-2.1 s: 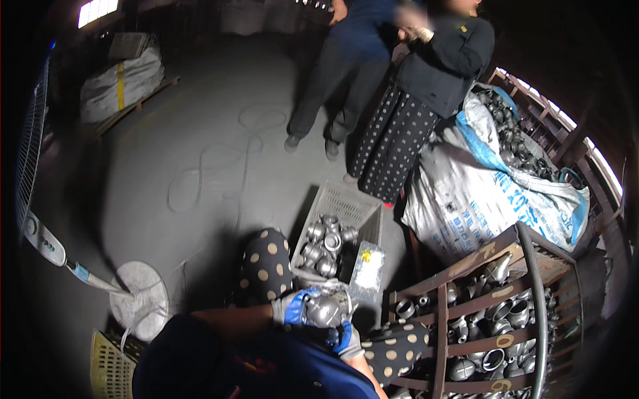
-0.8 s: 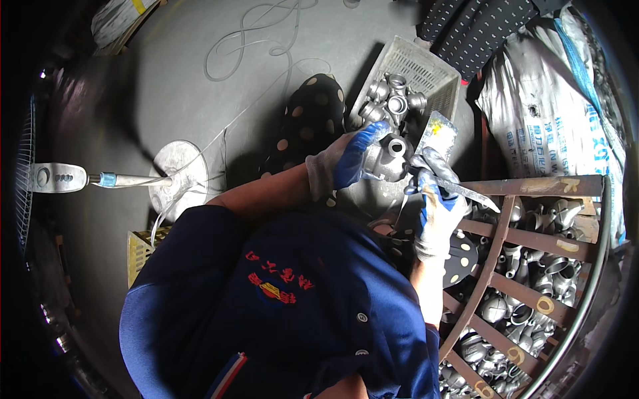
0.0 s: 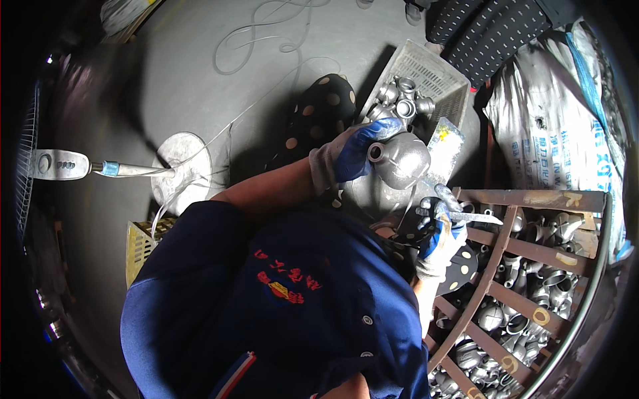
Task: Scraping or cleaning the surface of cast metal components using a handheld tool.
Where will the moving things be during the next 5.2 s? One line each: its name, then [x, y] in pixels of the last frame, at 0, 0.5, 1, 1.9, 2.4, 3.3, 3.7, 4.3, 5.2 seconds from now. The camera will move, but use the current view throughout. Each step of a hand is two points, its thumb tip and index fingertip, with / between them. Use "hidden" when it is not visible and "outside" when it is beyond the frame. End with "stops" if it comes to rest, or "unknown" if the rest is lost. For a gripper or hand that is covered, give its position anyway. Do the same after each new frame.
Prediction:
rounded silver metal casting with spout: [401, 160] [393, 151] [328, 111] [180, 142] hidden hidden hidden hidden hidden
rounded silver metal casting with spout: hidden hidden hidden hidden hidden hidden hidden [408, 122] [408, 154]
flat metal scraper blade: [469, 217] [449, 207] hidden hidden hidden hidden hidden hidden [456, 166]
left hand: [383, 142]/[401, 127] [376, 155]/[389, 126] [303, 95]/[314, 92] [160, 143]/[168, 148] [162, 290]/[154, 287] [421, 136]/[421, 134] [402, 149]/[407, 154] [410, 106]/[412, 105] [406, 141]/[409, 139]
right hand: [441, 207]/[443, 192] [426, 204]/[424, 190] [390, 201]/[385, 196] [396, 199]/[390, 194] [384, 203]/[379, 197] [376, 207]/[372, 202] [370, 212]/[364, 206] [389, 196]/[384, 187] [457, 174]/[457, 168]

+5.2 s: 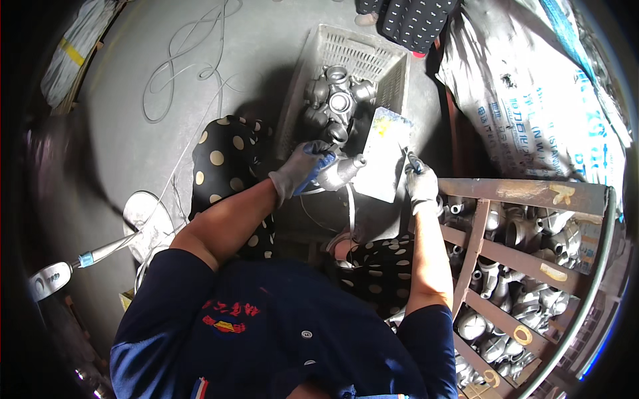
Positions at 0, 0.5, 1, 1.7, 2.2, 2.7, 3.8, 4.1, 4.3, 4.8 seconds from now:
rounded silver metal casting with spout: [337, 172] [338, 172] [340, 174] [343, 186] [344, 213] [337, 223] [311, 191] [307, 196] [306, 200] [304, 209]
flat metal scraper blade: [410, 158] [408, 156] [412, 158] [407, 203] [405, 236] [393, 257] [384, 221] [354, 221] [347, 227] [348, 224]
left hand: [333, 156]/[335, 153] [337, 157]/[338, 154] [338, 158]/[339, 155] [336, 184]/[341, 179] [332, 217]/[336, 210] [325, 228]/[337, 217] [281, 161]/[325, 164] [275, 166]/[319, 165] [276, 168]/[319, 168] [293, 207]/[318, 175]
right hand: [412, 166]/[412, 159] [409, 159]/[409, 152] [412, 161]/[410, 160] [388, 219]/[385, 201] [366, 252]/[388, 215] [354, 268]/[374, 233] [373, 258]/[393, 215] [362, 257]/[364, 232] [358, 258]/[359, 231] [359, 257]/[357, 240]

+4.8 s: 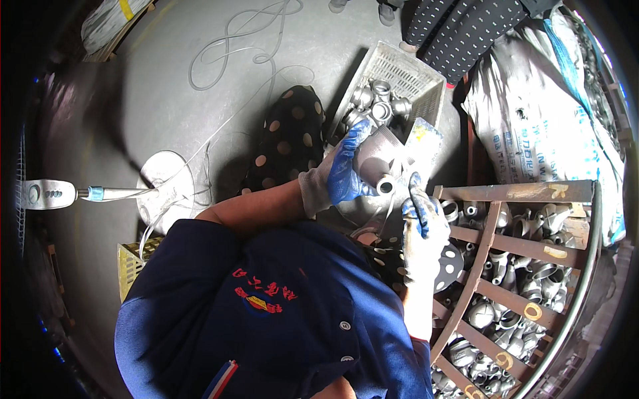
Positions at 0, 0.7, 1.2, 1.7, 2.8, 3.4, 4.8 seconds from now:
rounded silver metal casting with spout: [380, 160] [382, 161] [380, 162] [380, 163] [385, 179] [384, 181] [380, 179]
flat metal scraper blade: [408, 182] [413, 188] [408, 184] [409, 182] [430, 174] [429, 174] [428, 181]
left hand: [376, 153]/[394, 138] [376, 161]/[389, 138] [383, 191]/[381, 134] [381, 192]/[384, 134] [368, 155]/[383, 147] [372, 176]/[379, 146] [368, 163]/[381, 144]
right hand: [413, 211]/[414, 195] [420, 216]/[419, 200] [415, 220]/[414, 204] [416, 220]/[414, 204] [404, 189]/[419, 162] [400, 192]/[418, 161] [399, 195]/[418, 168]

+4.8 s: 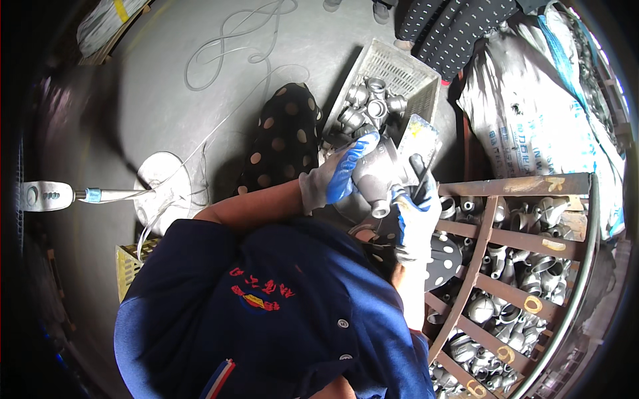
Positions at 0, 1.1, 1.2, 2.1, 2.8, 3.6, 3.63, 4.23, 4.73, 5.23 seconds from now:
rounded silver metal casting with spout: [376, 175] [398, 168] [404, 176] [379, 160] stops
flat metal scraper blade: [424, 176] [433, 188] [441, 183] [424, 178] [399, 181] [404, 181] [404, 181] [400, 184] [400, 188] [403, 188]
left hand: [365, 159]/[376, 140] [372, 138]/[391, 128] [372, 135]/[390, 125] [363, 131]/[390, 143] [361, 136]/[385, 144] [357, 136]/[382, 142] [358, 136]/[382, 142] [362, 140]/[388, 147] [363, 143]/[388, 149] [361, 140]/[387, 143]
right hand: [396, 190]/[414, 163] [416, 197]/[418, 188] [421, 196]/[426, 190] [418, 203]/[430, 180] [399, 210]/[401, 194] [404, 209]/[405, 196] [405, 209]/[407, 196] [403, 215]/[405, 198] [409, 222]/[410, 206] [413, 219]/[412, 205]

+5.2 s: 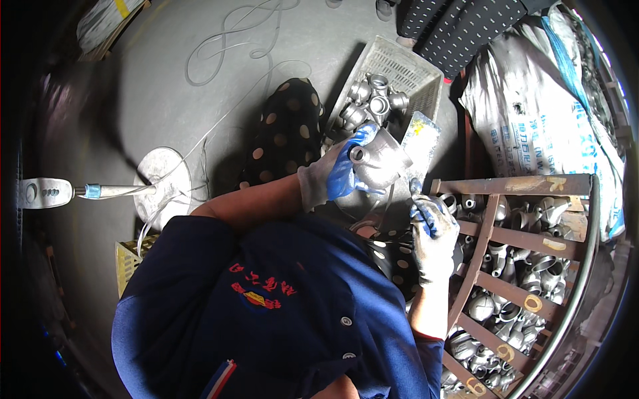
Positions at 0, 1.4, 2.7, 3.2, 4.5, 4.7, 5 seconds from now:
rounded silver metal casting with spout: [380, 160] [377, 166] [378, 175] [381, 175] [379, 180] [379, 181] [380, 172]
flat metal scraper blade: [407, 186] [403, 181] [421, 171] [434, 174] [414, 190] [415, 189] [437, 178]
left hand: [366, 137]/[391, 140] [366, 140]/[391, 147] [377, 162]/[385, 144] [373, 149]/[394, 154] [379, 146]/[404, 165] [378, 149]/[404, 167] [369, 138]/[397, 160]
right hand: [417, 216]/[416, 203] [406, 211]/[408, 195] [396, 182]/[403, 167] [402, 190]/[403, 172] [397, 199]/[406, 167] [398, 197]/[407, 166] [414, 194]/[424, 170]

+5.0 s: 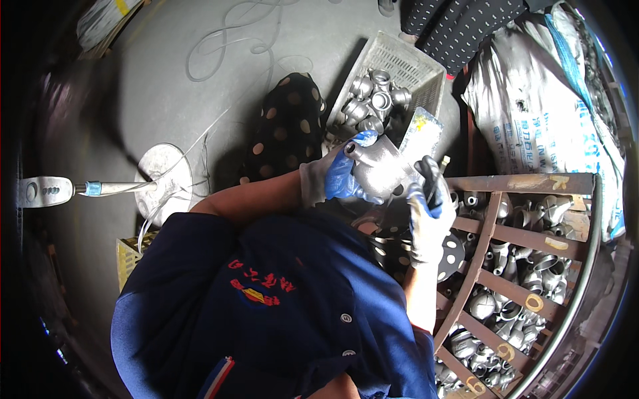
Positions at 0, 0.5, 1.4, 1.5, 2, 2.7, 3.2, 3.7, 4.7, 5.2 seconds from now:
rounded silver metal casting with spout: [381, 168] [381, 156] [386, 157] [387, 160] [395, 161] [414, 168] [602, 277] hidden hidden hidden
flat metal scraper blade: [439, 175] [440, 188] [412, 181] [418, 187] [442, 192] [463, 183] hidden hidden [446, 183] [441, 184]
left hand: [371, 133]/[398, 155] [369, 134]/[389, 143] [368, 129]/[386, 138] [375, 139]/[393, 150] [370, 136]/[377, 133] [384, 146]/[395, 131] [364, 140]/[377, 146] [360, 140]/[374, 145] [384, 132]/[381, 123] [373, 131]/[374, 128]
right hand: [416, 190]/[426, 166] [416, 196]/[417, 183] [383, 181]/[388, 163] [386, 187]/[391, 167] [414, 188]/[426, 172] [437, 190]/[438, 180] [592, 311]/[603, 298] [596, 301]/[605, 289] [439, 194]/[436, 184] [436, 193]/[427, 188]

